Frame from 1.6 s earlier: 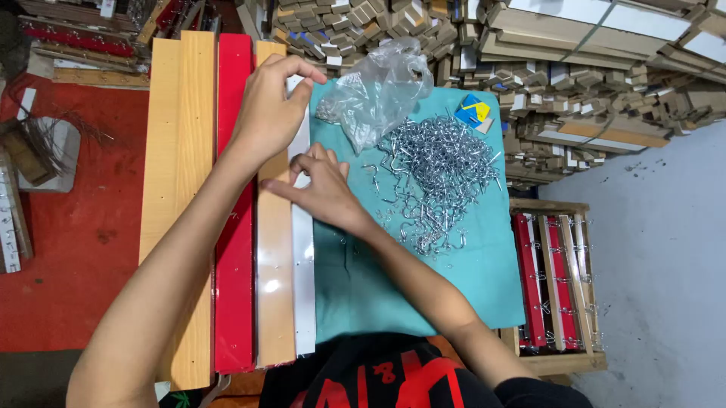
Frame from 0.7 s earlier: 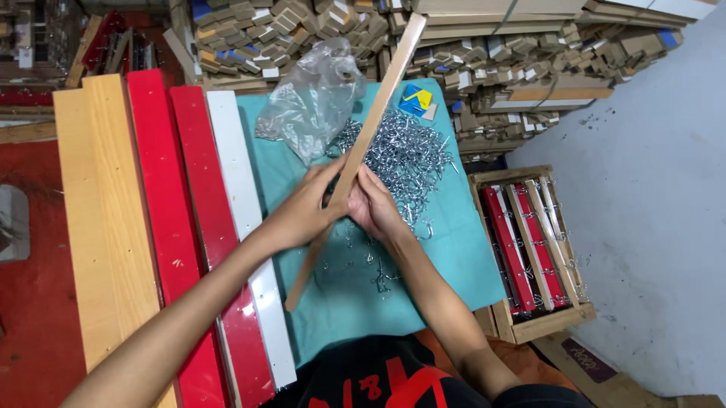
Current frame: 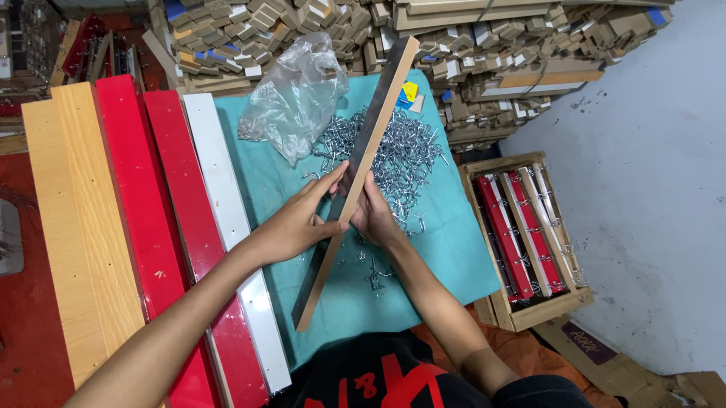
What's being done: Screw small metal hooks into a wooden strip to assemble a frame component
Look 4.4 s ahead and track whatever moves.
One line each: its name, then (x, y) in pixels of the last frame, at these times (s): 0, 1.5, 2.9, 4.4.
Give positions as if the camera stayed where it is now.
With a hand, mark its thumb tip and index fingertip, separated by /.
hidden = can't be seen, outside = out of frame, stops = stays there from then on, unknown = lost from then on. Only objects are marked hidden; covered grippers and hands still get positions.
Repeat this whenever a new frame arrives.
light wooden strip: (354, 185) (326, 190) (331, 197) (230, 214)
left hand: (343, 227)/(346, 162) (319, 198)/(335, 174) (323, 217)/(316, 205) (297, 204)/(279, 179)
right hand: (366, 172)/(339, 165) (368, 174)/(339, 165) (399, 152)/(379, 157) (342, 212)/(341, 201)

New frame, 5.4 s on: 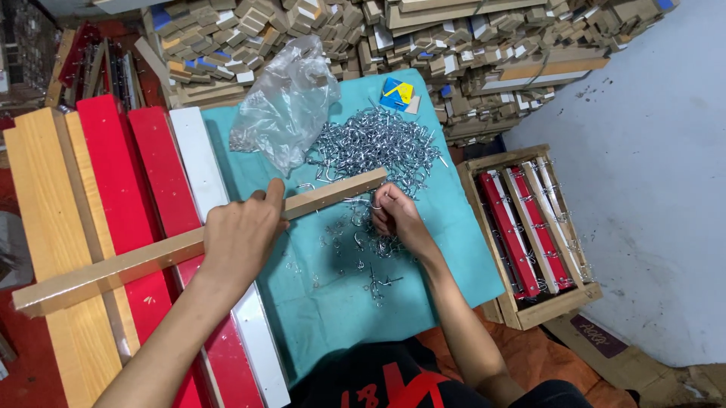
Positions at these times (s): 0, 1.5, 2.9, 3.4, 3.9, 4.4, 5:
light wooden strip: (213, 237) (204, 244) (202, 243) (203, 244) (202, 243) (201, 245) (239, 223)
small metal screw hook: (375, 202) (374, 180) (368, 173) (364, 171) (367, 170) (364, 159) (387, 151)
left hand: (280, 226)/(271, 204) (276, 230)/(274, 189) (277, 217)/(281, 182) (274, 206)/(275, 185) (276, 214)/(277, 186) (276, 207)/(279, 185) (270, 209)/(266, 192)
right hand: (381, 196)/(378, 203) (378, 181)/(376, 176) (378, 175)/(377, 172) (371, 173)/(372, 180) (375, 166)/(376, 176) (354, 171)/(362, 178) (381, 152)/(382, 162)

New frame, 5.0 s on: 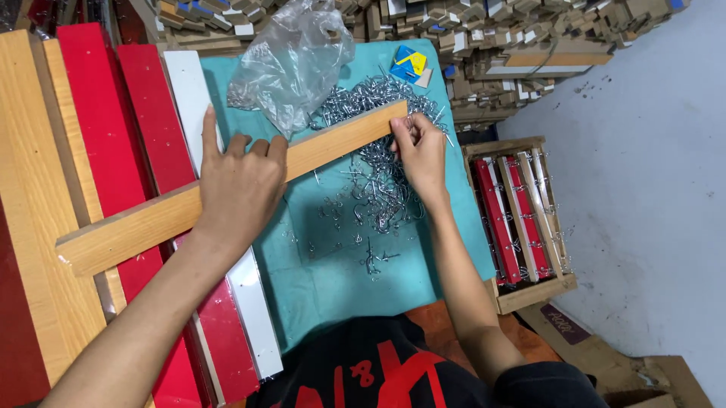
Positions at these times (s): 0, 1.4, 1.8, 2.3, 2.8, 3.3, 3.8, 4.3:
small metal screw hook: hidden (362, 169) (376, 154) (373, 156) (363, 155) stops
left hand: (274, 172)/(272, 153) (303, 176)/(276, 154) (306, 180)/(283, 153) (308, 185)/(285, 161) stops
right hand: (395, 122)/(394, 133) (363, 170)/(361, 158) (386, 147)/(371, 150) (384, 152)/(374, 151) (373, 160)/(376, 163) (366, 161)/(363, 162) (364, 164)/(363, 163) (370, 159)/(363, 161)

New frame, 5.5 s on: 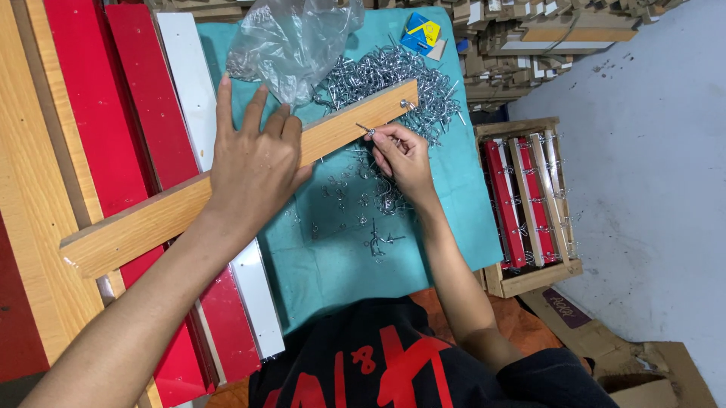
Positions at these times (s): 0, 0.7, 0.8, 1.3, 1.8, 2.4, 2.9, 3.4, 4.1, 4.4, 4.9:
light wooden strip: (250, 171) (249, 172) (248, 171) (248, 174) (251, 176) (252, 175) (255, 176) (258, 178) (256, 182) (255, 182) (260, 186)
left hand: (309, 162)/(286, 125) (309, 160)/(287, 124) (307, 158)/(286, 124) (304, 165)/(287, 127) (304, 158)/(293, 128) (299, 149)/(298, 129) (298, 142)/(299, 135) (300, 144)/(301, 139) (301, 147)/(304, 141) (299, 146)/(303, 141) (324, 178)/(305, 143)
right hand: (376, 135)/(367, 139) (376, 135)/(367, 138) (375, 135)/(366, 138) (376, 135)/(374, 142) (362, 134)/(369, 143) (361, 135)/(370, 149) (363, 135)/(362, 150) (364, 139)/(356, 154) (360, 142)/(360, 156) (362, 142)/(361, 158) (359, 146)/(369, 156)

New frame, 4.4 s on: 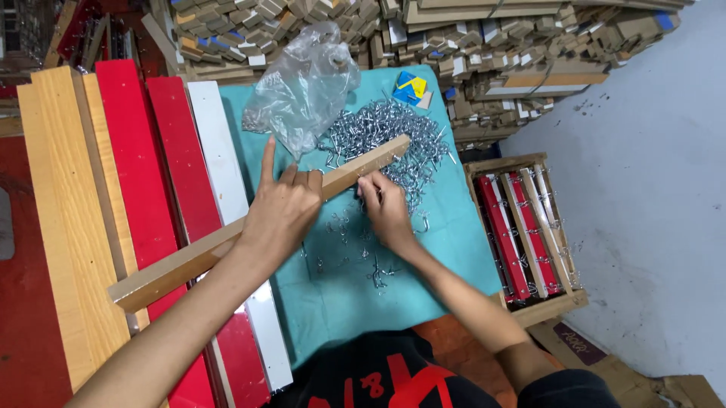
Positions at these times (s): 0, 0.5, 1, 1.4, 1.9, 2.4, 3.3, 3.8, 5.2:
light wooden strip: (267, 219) (271, 222) (269, 234) (269, 234) (266, 233) (266, 234) (271, 229) (271, 230) (317, 180)
small metal screw hook: (398, 159) (395, 158) hidden hidden hidden hidden hidden hidden (428, 123)
small metal screw hook: (361, 178) (360, 181) (358, 184) (354, 186) (356, 183) (357, 182) (356, 179) (356, 181) (393, 142)
left hand: (305, 186)/(309, 181) (328, 213)/(310, 183) (323, 211)/(317, 187) (320, 208)/(315, 186) (331, 200)/(319, 186) (332, 200)/(318, 192) (328, 200)/(318, 182) (329, 203)/(319, 183) (292, 195)/(303, 176)
right hand: (360, 181)/(360, 195) (358, 184)/(367, 193) (361, 185)/(357, 200) (356, 185)/(358, 198) (354, 186)/(362, 199) (355, 186)/(363, 198) (355, 181)/(356, 195) (358, 182)/(353, 198) (395, 144)/(390, 159)

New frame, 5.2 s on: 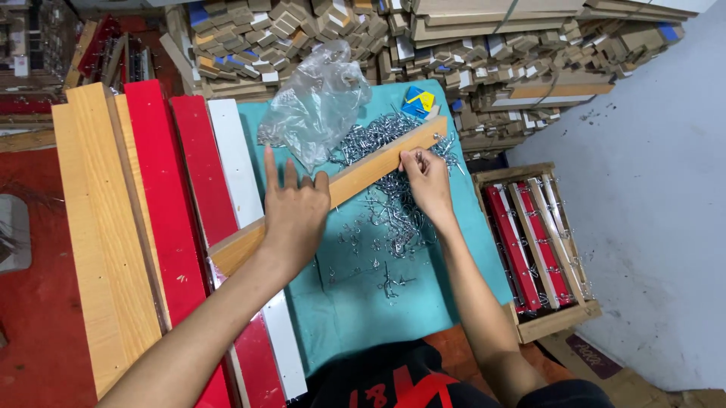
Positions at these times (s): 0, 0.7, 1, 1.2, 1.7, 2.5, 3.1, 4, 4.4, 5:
small metal screw hook: hidden hidden hidden hidden (365, 220) (373, 184) (369, 184) (361, 184) (363, 191) (357, 195)
left hand: (306, 208)/(317, 189) (329, 222)/(304, 190) (331, 201)/(306, 193) (333, 202)/(309, 194) (334, 211)/(315, 188) (333, 218)/(323, 182) (331, 214)/(324, 176) (327, 212)/(324, 177) (328, 212)/(326, 183) (326, 213)/(326, 186)
right hand: (404, 157)/(400, 172) (377, 205)/(374, 196) (348, 201)/(352, 203) (346, 199)/(350, 201) (366, 238)/(363, 234) (370, 190)/(364, 180) (370, 195)/(370, 186) (365, 192)/(361, 183) (373, 194)/(372, 194) (360, 194)/(368, 201)

